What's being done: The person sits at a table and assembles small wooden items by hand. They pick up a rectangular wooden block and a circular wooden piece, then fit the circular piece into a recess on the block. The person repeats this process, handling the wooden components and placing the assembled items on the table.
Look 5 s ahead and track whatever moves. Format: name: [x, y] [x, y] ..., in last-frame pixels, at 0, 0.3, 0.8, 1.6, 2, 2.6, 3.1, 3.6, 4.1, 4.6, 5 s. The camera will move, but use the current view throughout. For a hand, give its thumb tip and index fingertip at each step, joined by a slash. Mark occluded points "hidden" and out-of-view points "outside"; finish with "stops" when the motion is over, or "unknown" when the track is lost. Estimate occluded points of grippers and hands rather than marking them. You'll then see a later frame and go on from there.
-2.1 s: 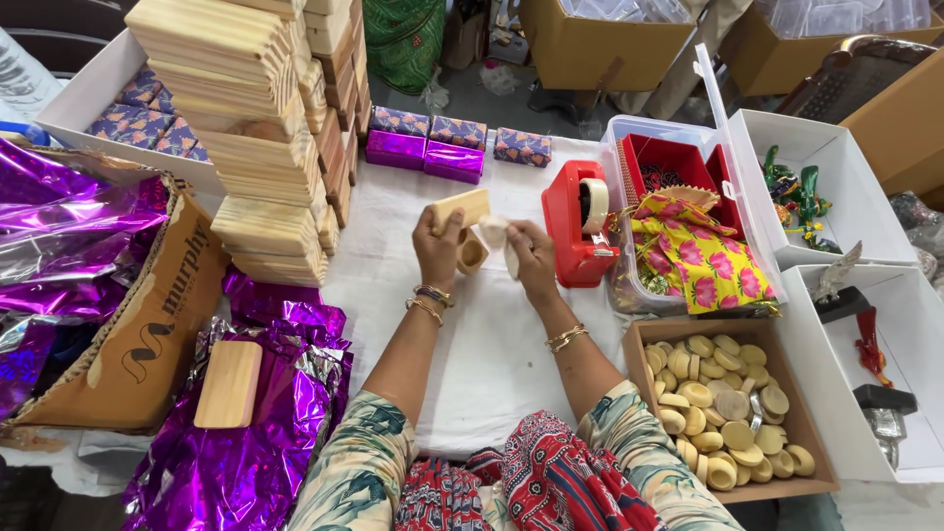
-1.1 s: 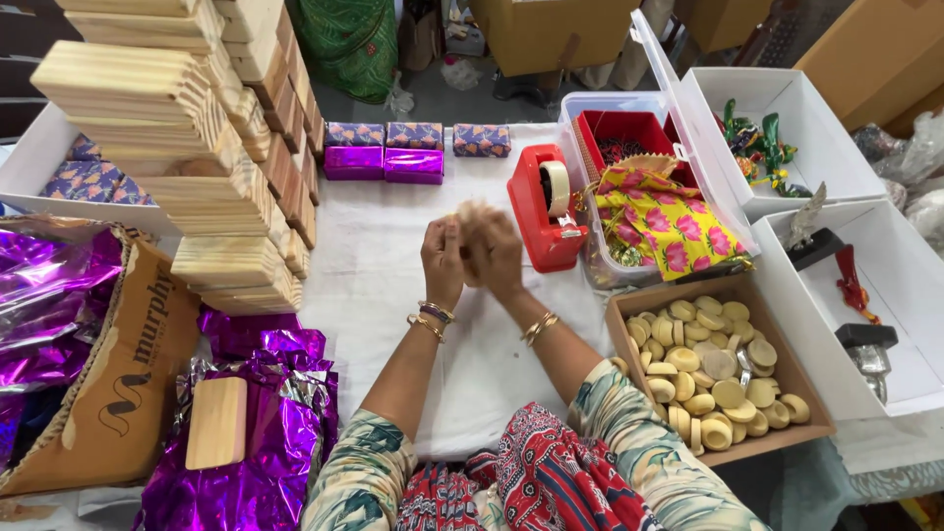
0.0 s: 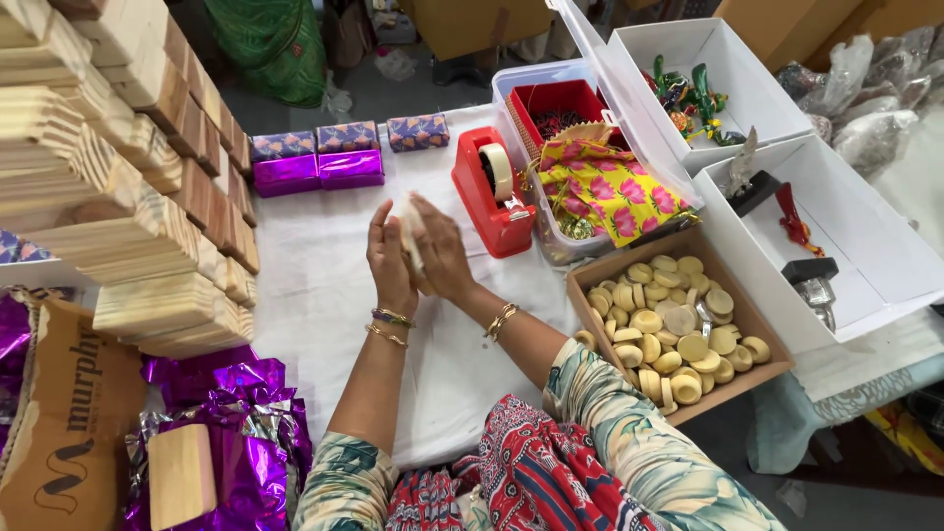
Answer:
wooden box with swivel lid and two recesses: [404, 251] [402, 254] [414, 256] [361, 249] [377, 239] [388, 239] [400, 236] [412, 231] [393, 246] stops
small white wiping cloth: [411, 233] [411, 229] [422, 223] [376, 246] [395, 221] [399, 220] [388, 234] [372, 251] [391, 227] [409, 216] [408, 216]
left hand: [388, 218]/[396, 204] [361, 223]/[388, 227] [379, 219]/[406, 231] [350, 211]/[350, 219] [370, 213]/[358, 215] [407, 250]/[390, 229] [401, 250]/[395, 238] [396, 251]/[385, 235] [406, 255]/[389, 234] stops
right hand: [413, 226]/[407, 200] [413, 228]/[408, 199] [427, 219]/[418, 194] [379, 272]/[379, 227] [415, 239]/[404, 213] [414, 240]/[403, 209] [392, 251]/[387, 221] [388, 264]/[377, 241] [398, 245]/[389, 225] [405, 241]/[396, 221] [403, 235]/[399, 217]

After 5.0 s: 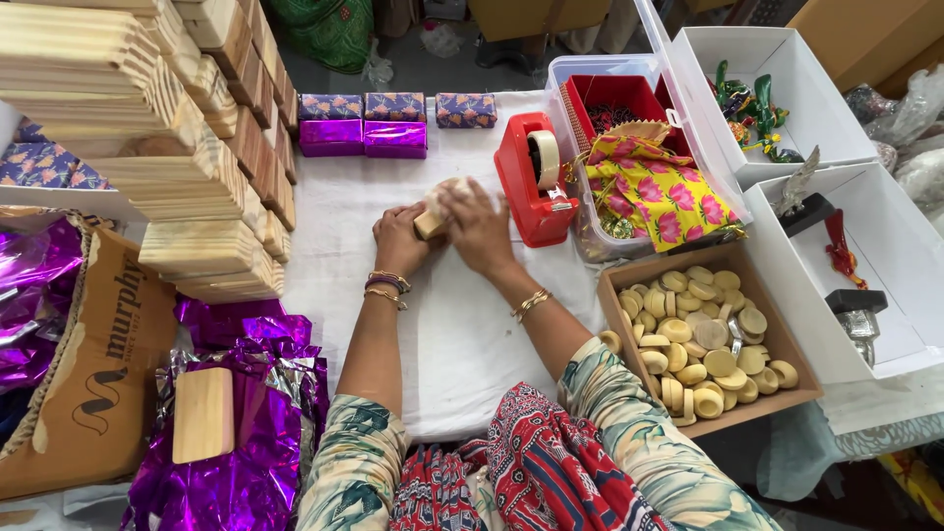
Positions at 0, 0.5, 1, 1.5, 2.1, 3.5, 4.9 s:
wooden box with swivel lid and two recesses: [434, 220] [445, 202] [420, 195] [411, 194] [395, 191] [400, 205] [407, 198]
small white wiping cloth: [448, 193] [472, 195] [436, 210] [428, 212] [418, 211] [421, 216] [435, 217]
left hand: [446, 234]/[426, 208] [442, 213]/[428, 198] [418, 194]/[401, 171] [410, 193]/[397, 172] [392, 189]/[382, 173] [395, 196]/[396, 190] [409, 195]/[391, 175]
right hand: [442, 212]/[440, 193] [479, 187]/[471, 172] [442, 214]/[443, 188] [436, 219]/[436, 193] [422, 212]/[419, 188] [421, 223]/[418, 203] [445, 215]/[437, 205]

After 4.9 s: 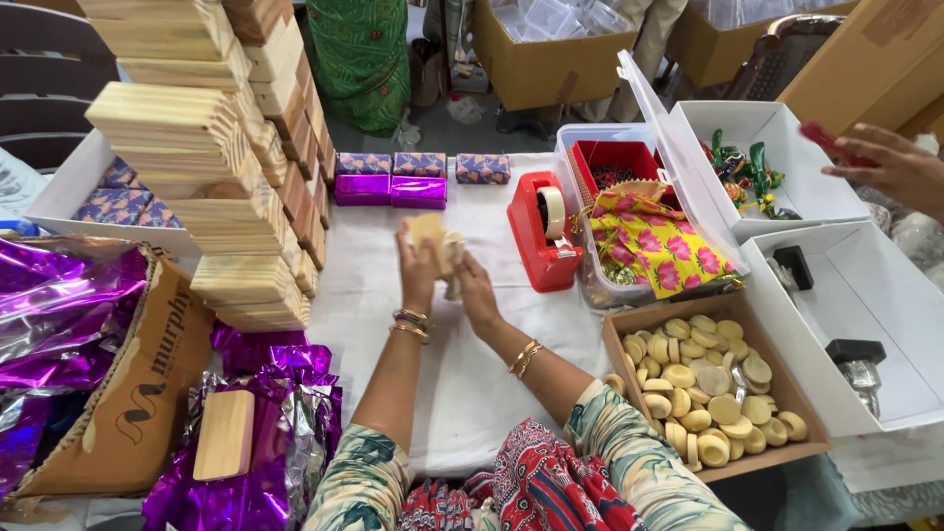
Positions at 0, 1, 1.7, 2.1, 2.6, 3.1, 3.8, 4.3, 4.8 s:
wooden box with swivel lid and two recesses: [428, 240] [477, 272] [450, 256] [417, 248] [440, 258] [451, 262] [471, 258] [461, 257] [469, 271]
small white wiping cloth: [453, 258] [491, 238] [462, 275] [449, 266] [539, 264] [628, 263] stops
left hand: [430, 237]/[415, 219] [471, 256]/[465, 239] [444, 247]/[438, 236] [415, 234]/[395, 228] [439, 239]/[416, 234] [453, 240]/[435, 224] [467, 248]/[469, 232] [463, 261]/[441, 210] [454, 301]/[449, 254]
right hand: [463, 256]/[455, 248] [491, 236]/[480, 228] [475, 248]/[455, 246] [446, 267]/[454, 278] [589, 248]/[610, 246] [450, 288]/[469, 239] [457, 284]/[465, 249] [478, 262]/[464, 253] [488, 248]/[473, 245]

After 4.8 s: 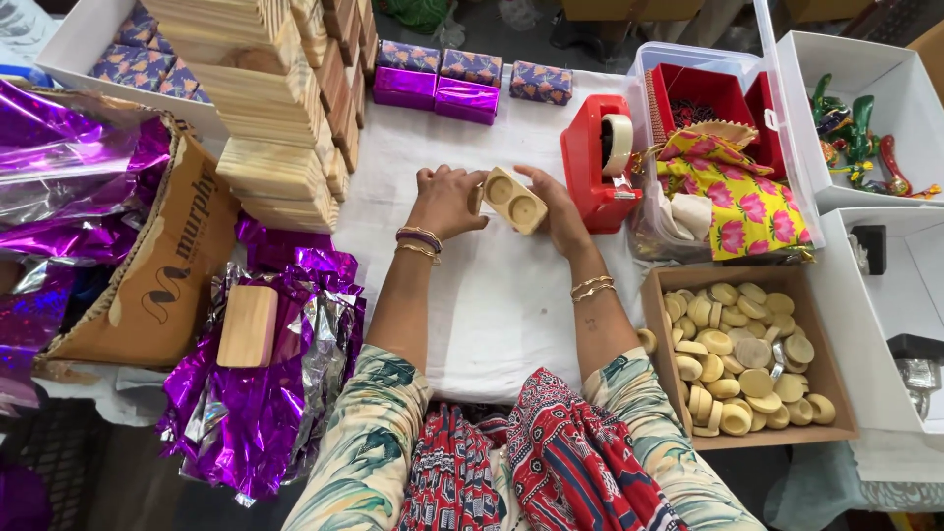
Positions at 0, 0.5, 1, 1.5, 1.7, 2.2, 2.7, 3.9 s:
wooden box with swivel lid and two recesses: [512, 199] [485, 202] [475, 200] [471, 198] [471, 201] [483, 207] stops
round wooden cup insert: hidden hidden hidden [685, 283] [681, 262] [519, 190] [526, 188] [503, 200]
left hand: [487, 229]/[488, 177] [485, 221]/[461, 180] [483, 218]/[459, 179] [481, 218]/[457, 179] [484, 226]/[459, 180] [500, 210]/[501, 177] [474, 189]/[473, 168] [475, 185]/[458, 162]
right hand: [534, 176]/[516, 170] [608, 222]/[616, 216] [675, 292]/[722, 282] [667, 293]/[689, 270] [652, 263]/[676, 247] [501, 192]/[506, 191] [529, 178]/[516, 176] [731, 269]/[757, 248]

